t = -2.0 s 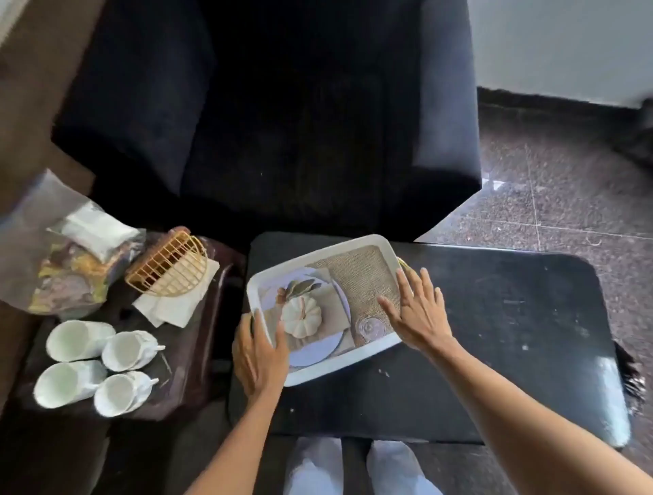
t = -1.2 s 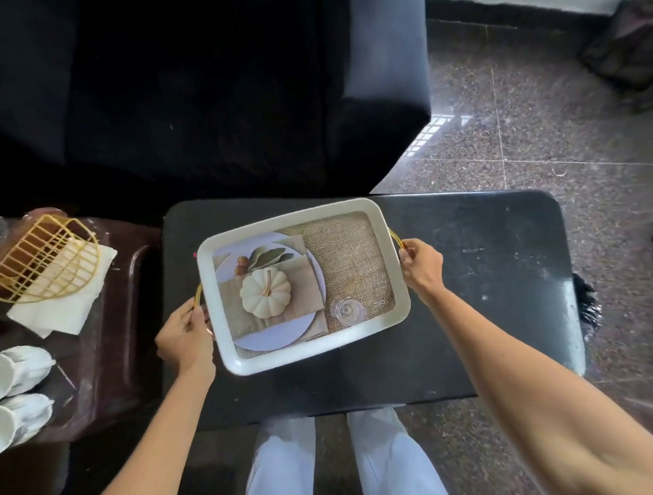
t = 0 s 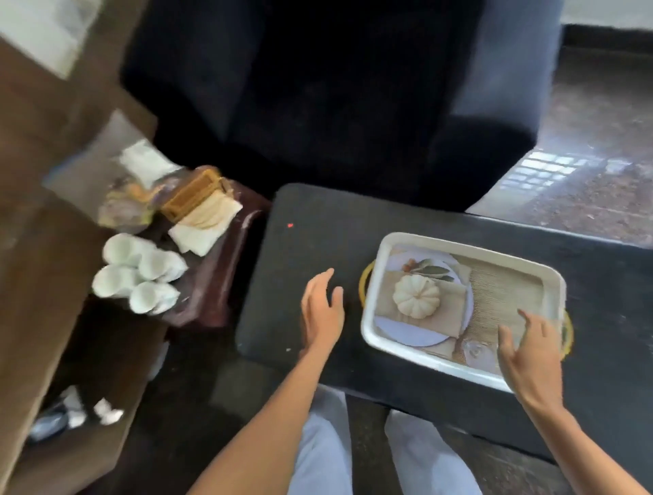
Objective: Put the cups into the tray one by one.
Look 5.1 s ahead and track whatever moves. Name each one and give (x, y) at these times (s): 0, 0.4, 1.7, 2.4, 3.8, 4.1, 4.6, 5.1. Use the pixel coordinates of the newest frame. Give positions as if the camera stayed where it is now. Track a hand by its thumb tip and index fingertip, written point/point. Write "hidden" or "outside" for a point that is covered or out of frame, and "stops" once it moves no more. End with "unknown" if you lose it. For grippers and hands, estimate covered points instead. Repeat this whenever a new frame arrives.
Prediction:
small white cup: (152, 298) (152, 298) (184, 306) (389, 322) (388, 329) stops
small white cup: (160, 265) (160, 265) (160, 265) (160, 265) (160, 265) (160, 265) (171, 266) (234, 278)
left hand: (335, 290)/(330, 271) (179, 317)/(164, 298) (162, 317)/(165, 309) (368, 322)/(373, 319) (144, 286)/(145, 277) (129, 270)/(130, 263) (132, 279)/(133, 266) (181, 270)/(202, 267)
right hand: (503, 329)/(519, 314) (309, 327)/(334, 288) (196, 306)/(190, 304) (405, 332)/(407, 327) (221, 287)/(221, 280) (181, 268)/(188, 256) (181, 264)/(184, 265) (241, 282)/(242, 282)

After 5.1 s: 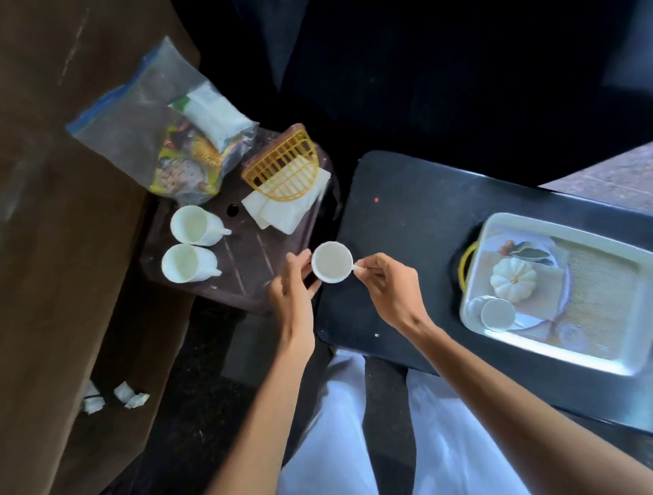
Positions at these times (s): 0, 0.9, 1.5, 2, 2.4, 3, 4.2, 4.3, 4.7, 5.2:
small white cup: (332, 262) (498, 273) (489, 274) stops
tall white mug: (188, 263) (188, 263) (188, 263) (188, 263) (188, 263) (187, 263) (548, 294) (563, 303) (553, 323) (540, 327)
left hand: (292, 257)/(309, 253) (488, 255)/(507, 266) (483, 257)/(503, 265) (344, 267)/(355, 259) (162, 274)/(171, 263) (157, 266)/(165, 258) (511, 289)/(526, 285) (517, 291)/(532, 287) (503, 292)/(512, 289) (497, 283)/(509, 282)
right hand: (357, 270)/(357, 270) (530, 279)/(527, 278) (520, 283)/(518, 284) (457, 277)/(454, 267) (286, 270)/(283, 263) (210, 275)/(213, 268) (576, 304)/(575, 306) (592, 315)/(593, 315) (578, 334)/(581, 333) (563, 336)/(562, 337)

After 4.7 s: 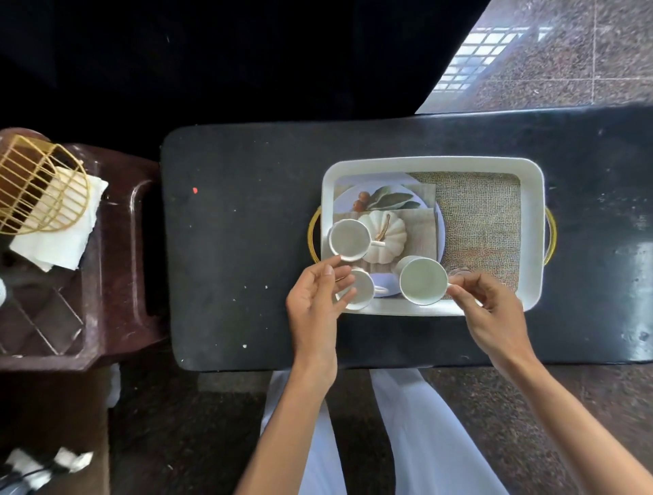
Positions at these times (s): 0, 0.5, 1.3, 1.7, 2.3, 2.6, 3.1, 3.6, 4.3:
tall white mug: outside outside outside outside outside outside (211, 268) (408, 218) (408, 238)
left hand: (328, 269)/(342, 261) (318, 261)/(338, 253) (58, 311)/(63, 292) outside outside outside (156, 285)/(152, 275) (369, 221)/(384, 211) (363, 212)/(379, 205)
right hand: (448, 286)/(447, 285) (438, 291)/(438, 292) (187, 311)/(202, 251) outside outside outside (225, 275)/(216, 271) (435, 227)/(437, 220) (437, 242)/(437, 237)

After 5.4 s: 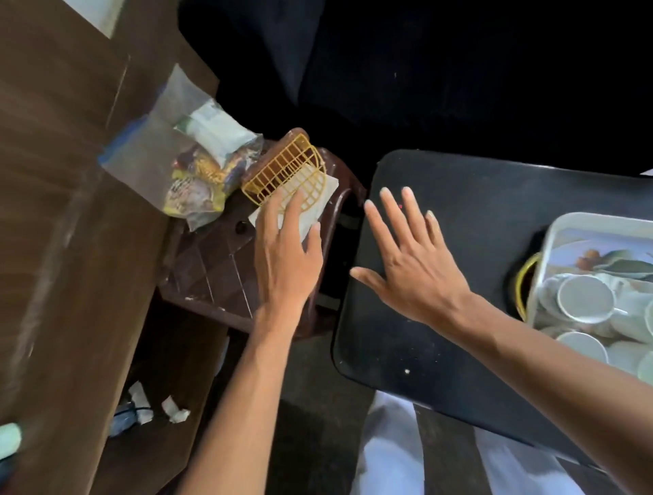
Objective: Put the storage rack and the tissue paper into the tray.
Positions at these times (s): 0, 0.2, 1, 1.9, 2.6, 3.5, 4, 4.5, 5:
gold wire rack with wooden base: (285, 169) (285, 169) (321, 176) outside outside outside stops
white tissue paper: (304, 202) (304, 202) (304, 202) (304, 202) (304, 202) (304, 202) (304, 202) (300, 206) (353, 210)
left hand: (313, 224)/(298, 191) (312, 204)/(300, 155) (330, 181)/(297, 140) outside outside (520, 275)/(497, 228) (286, 218)/(273, 195) (282, 209)/(273, 186) (333, 227)/(334, 219)
right hand: (354, 266)/(375, 201) (313, 245)/(333, 186) (361, 198)/(377, 169) outside outside (530, 299)/(564, 243) (310, 252)/(332, 201) (293, 249)/(313, 210) (377, 225)/(375, 223)

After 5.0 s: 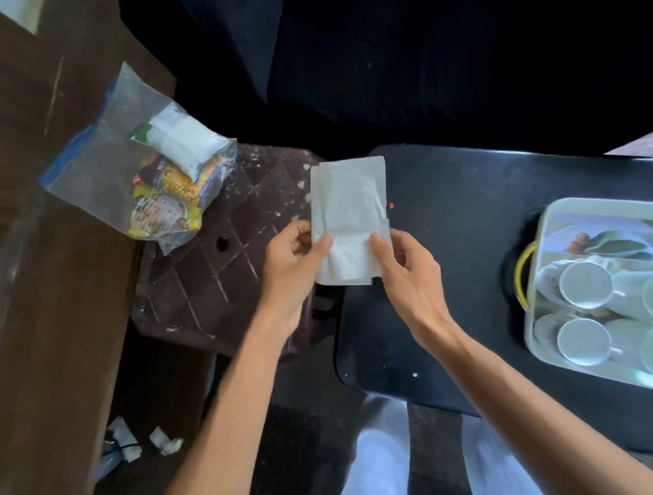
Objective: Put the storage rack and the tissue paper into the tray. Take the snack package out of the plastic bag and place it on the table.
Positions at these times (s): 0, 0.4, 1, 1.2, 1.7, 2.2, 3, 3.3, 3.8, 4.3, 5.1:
white tissue paper: (350, 219) (492, 264) outside outside outside hidden hidden hidden outside stops
clear zip bag of snack packages: (143, 163) (143, 163) (143, 163) (143, 163) (143, 163) (143, 163) (154, 166) (150, 157) (281, 253) (506, 449) hidden
left hand: (329, 239)/(329, 230) (474, 232)/(462, 224) outside outside outside (433, 239)/(414, 203) (108, 208)/(70, 207) (94, 199)/(61, 208) (253, 340)/(275, 346) outside unknown
right hand: (377, 233)/(372, 229) (539, 283)/(528, 290) outside outside outside (472, 281)/(486, 224) (188, 255)/(203, 188) (184, 236)/(213, 186) (238, 230)/(260, 245) outside unknown

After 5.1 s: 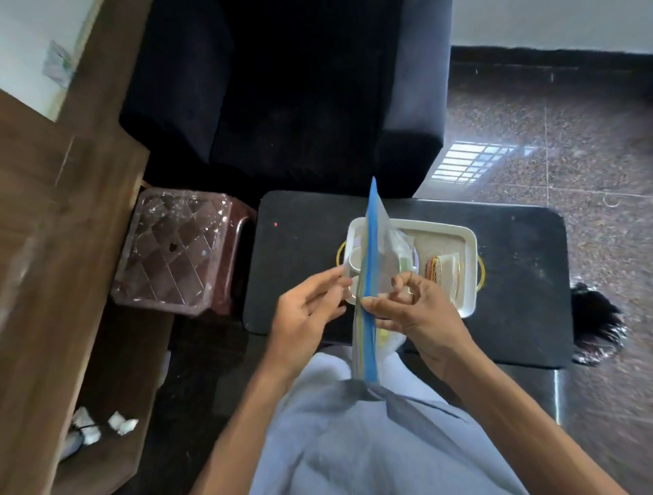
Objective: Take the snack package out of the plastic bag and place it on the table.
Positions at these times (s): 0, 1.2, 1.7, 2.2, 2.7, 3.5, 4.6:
clear zip bag of snack packages: (377, 281) outside outside outside outside outside outside
left hand: (341, 292)/(347, 269) (559, 304)/(560, 296) (598, 308)/(636, 308) (621, 267)/(623, 299) (551, 242)/(572, 250) (570, 255)/(581, 251) (641, 307)/outside
right hand: (363, 305)/(392, 293) (576, 299)/(564, 301) (608, 298)/(632, 309) (619, 288)/(629, 298) outside outside (559, 285)/(543, 286)

